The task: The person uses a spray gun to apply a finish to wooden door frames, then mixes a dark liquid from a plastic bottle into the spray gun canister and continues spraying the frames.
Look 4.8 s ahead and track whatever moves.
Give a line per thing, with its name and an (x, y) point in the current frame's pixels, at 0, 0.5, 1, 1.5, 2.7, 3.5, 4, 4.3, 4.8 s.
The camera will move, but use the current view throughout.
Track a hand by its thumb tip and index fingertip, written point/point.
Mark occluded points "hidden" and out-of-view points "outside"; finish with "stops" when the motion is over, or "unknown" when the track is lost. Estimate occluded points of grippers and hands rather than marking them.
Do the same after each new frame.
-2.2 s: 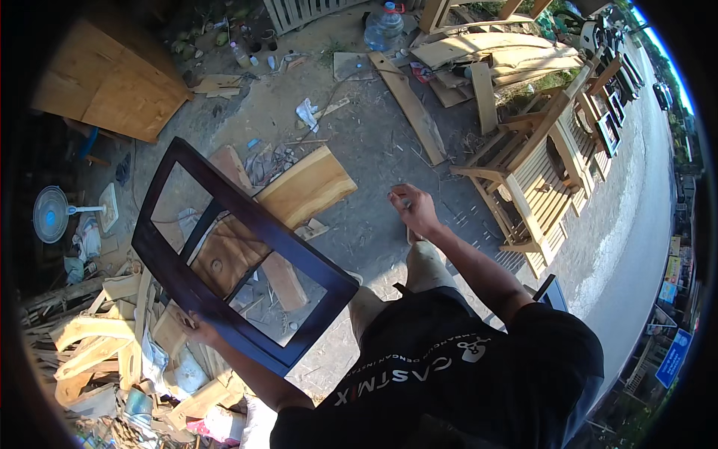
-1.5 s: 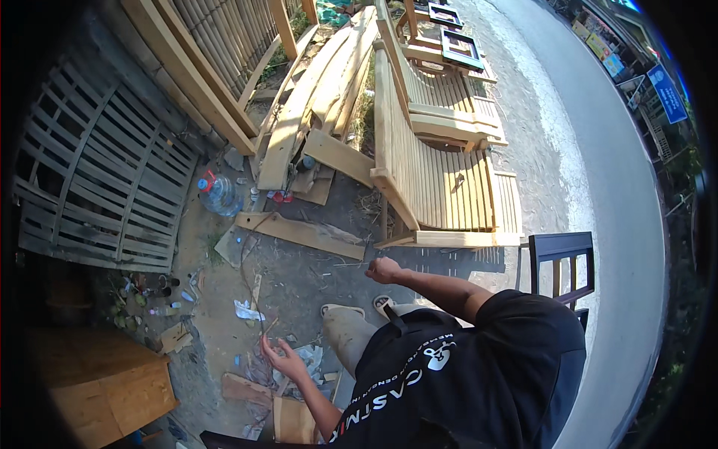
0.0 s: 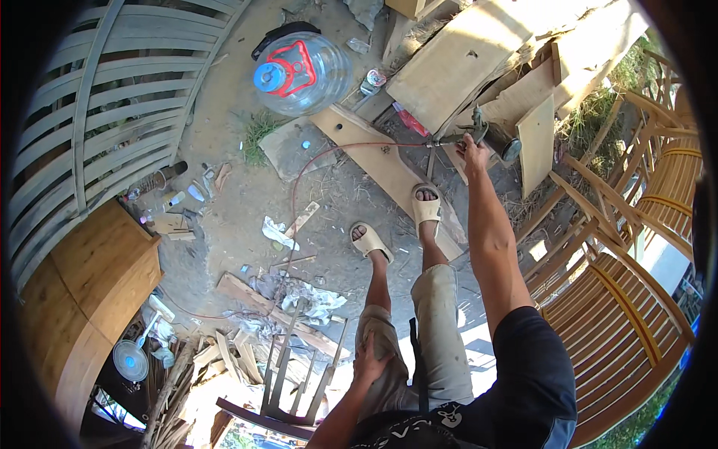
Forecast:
spray gun with canister: (489, 135) (327, 338) outside outside outside outside outside outside outside
left hand: (394, 354)/(369, 329) (361, 358)/(333, 343) (228, 414)/(224, 407) (238, 431)/(232, 423) (299, 442)/(296, 440) (300, 448)/(301, 444) (371, 436)/(371, 431) (401, 404)/(402, 398) (413, 372)/(416, 364)
right hand: (464, 132)/(464, 136) (370, 307)/(379, 300) (215, 445)/(205, 442) outside/(248, 442) outside outside outside outside outside

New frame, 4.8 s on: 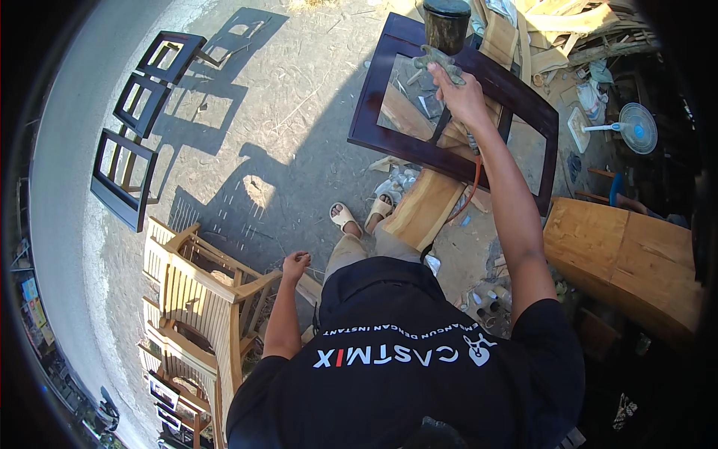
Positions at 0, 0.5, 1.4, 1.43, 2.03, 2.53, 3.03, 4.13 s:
spray gun with canister: (444, 47) (442, 29) (586, 146) (587, 148) (534, 105) (444, 50) (549, 128) (525, 78)
left hand: (308, 255)/(307, 252) (314, 263)/(313, 262) (318, 259)/(317, 259) (320, 259)/(318, 258) (325, 251)/(323, 251) (318, 255)/(316, 254) (320, 247)/(318, 246) (367, 217)/(365, 220)
right hand: (428, 67)/(436, 86) (427, 43)/(434, 62) (568, 142)/(566, 158) (569, 144)/(567, 160) (519, 114)/(514, 126) (434, 76)/(433, 85) (532, 133)/(527, 142) (509, 86)/(505, 102)

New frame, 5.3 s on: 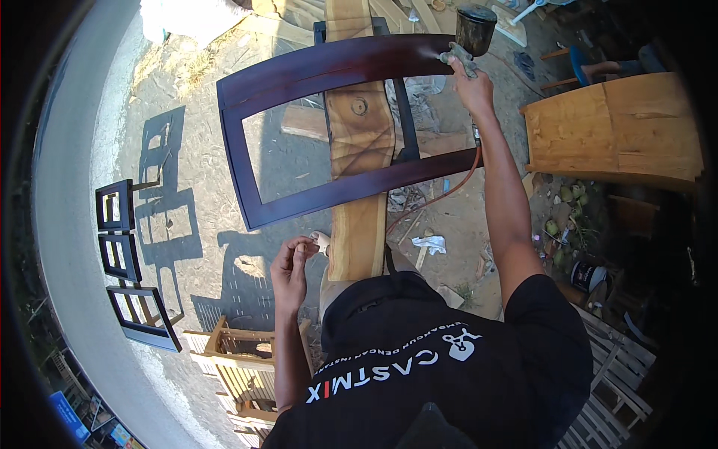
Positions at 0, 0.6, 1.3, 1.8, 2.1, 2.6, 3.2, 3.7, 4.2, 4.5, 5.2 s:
spray gun with canister: (469, 45) (411, 29) (245, 49) (418, 17) (477, 21) (405, 1) (230, 44) (364, 32) (503, 41) (516, 69) (546, 172)
left hand: (301, 245)/(310, 241) (291, 258)/(296, 255) (275, 285)/(283, 284) (293, 303)/(299, 304) (301, 309)/(306, 311) (302, 302)/(309, 304) (304, 310)/(311, 311) (302, 304)/(308, 306) (299, 299)/(304, 301) (300, 298)/(305, 301) (272, 282)/(276, 286)
right hand: (450, 58)/(456, 69) (397, 51)/(405, 62) (239, 81)/(265, 84) (400, 36)/(417, 56) (458, 33)/(471, 55) (394, 19)/(413, 39) (223, 65)/(255, 70) (358, 58)/(376, 69) (483, 47)/(492, 66) (498, 81)/(504, 95) (525, 185)/(522, 197)

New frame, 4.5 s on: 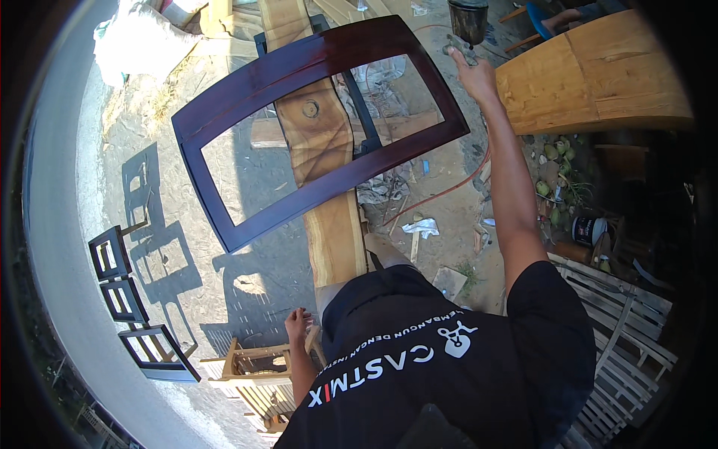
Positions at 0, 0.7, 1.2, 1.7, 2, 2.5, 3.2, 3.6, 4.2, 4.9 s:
spray gun with canister: (466, 34) (518, 133) (470, 55) (519, 141) (488, 164) (376, 208) (244, 235) (391, 176) (450, 126) (240, 180)
left hand: (299, 307)/(304, 309) (269, 297)/(274, 299) (280, 310)/(285, 312) (278, 301)/(282, 303) (266, 294)/(270, 296) (276, 313)/(282, 315) (277, 321)/(283, 322) (278, 312)/(283, 315) (326, 303)/(330, 305) (386, 318)/(391, 316)
right hand: (449, 49)/(460, 63) (496, 152)/(498, 165) (454, 68)/(468, 83) (499, 159)/(503, 171) (469, 194)/(472, 202) (371, 253)/(379, 242) (265, 279)/(275, 259) (384, 214)/(392, 208) (456, 162)/(459, 164) (257, 199)/(276, 192)

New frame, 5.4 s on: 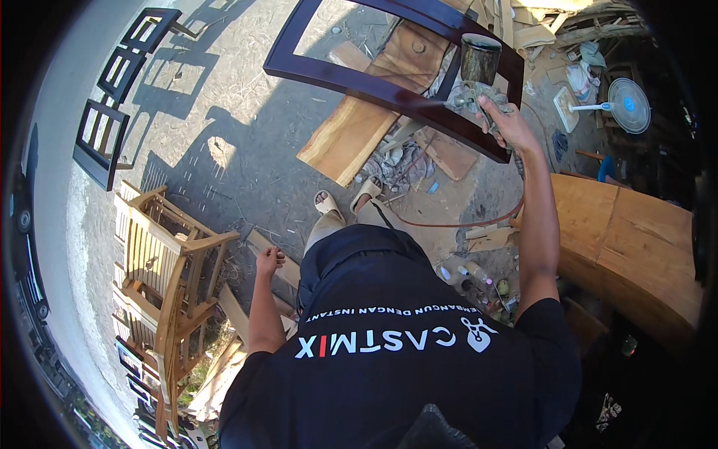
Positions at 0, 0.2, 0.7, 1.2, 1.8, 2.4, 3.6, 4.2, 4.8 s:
spray gun with canister: (479, 79) (530, 123) (504, 170) (546, 189) (495, 82) (536, 101) (466, 38) (541, 111) (566, 103)
left hand: (276, 246)/(281, 250) (267, 233)/(271, 237) (263, 215)/(265, 221) (273, 215)/(273, 220) (351, 246)/(353, 249) (366, 260)/(369, 263) (450, 258)/(451, 258) (433, 253)/(435, 254) (399, 245)/(401, 247)
right hand: (480, 97)/(481, 117) (524, 140)/(521, 161) (481, 189)/(478, 192) (525, 199)/(518, 206) (500, 116)/(498, 121) (545, 126)/(539, 131) (482, 56)/(480, 64) (558, 132)/(555, 136) (567, 130)/(563, 126)

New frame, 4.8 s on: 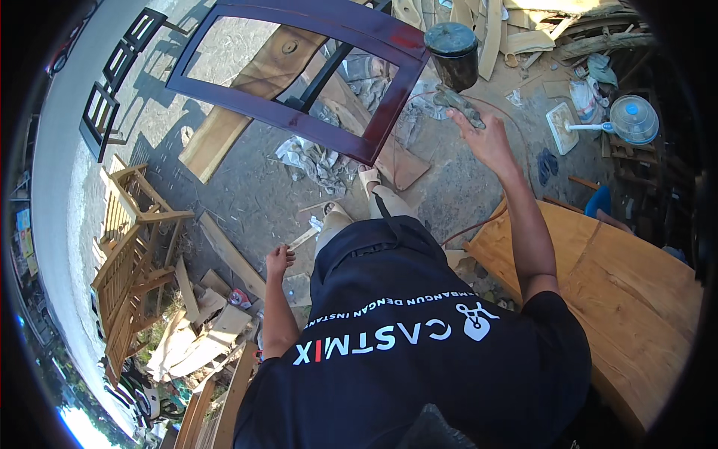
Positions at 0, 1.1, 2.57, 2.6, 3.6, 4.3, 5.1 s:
spray gun with canister: (453, 76) (488, 38) outside outside (436, 3) (384, 43) (361, 97)
left hand: (284, 244)/(290, 247) (296, 243)/(300, 248) (415, 220)/(420, 220) (419, 221)/(424, 222) (466, 171)/(469, 173) (475, 174)/(479, 172) (478, 175)/(480, 172)
right hand: (449, 114)/(457, 112) (486, 63)/(491, 71) outside outside (466, 8)/(466, 12) (420, 44)/(417, 51) (398, 90)/(388, 93)

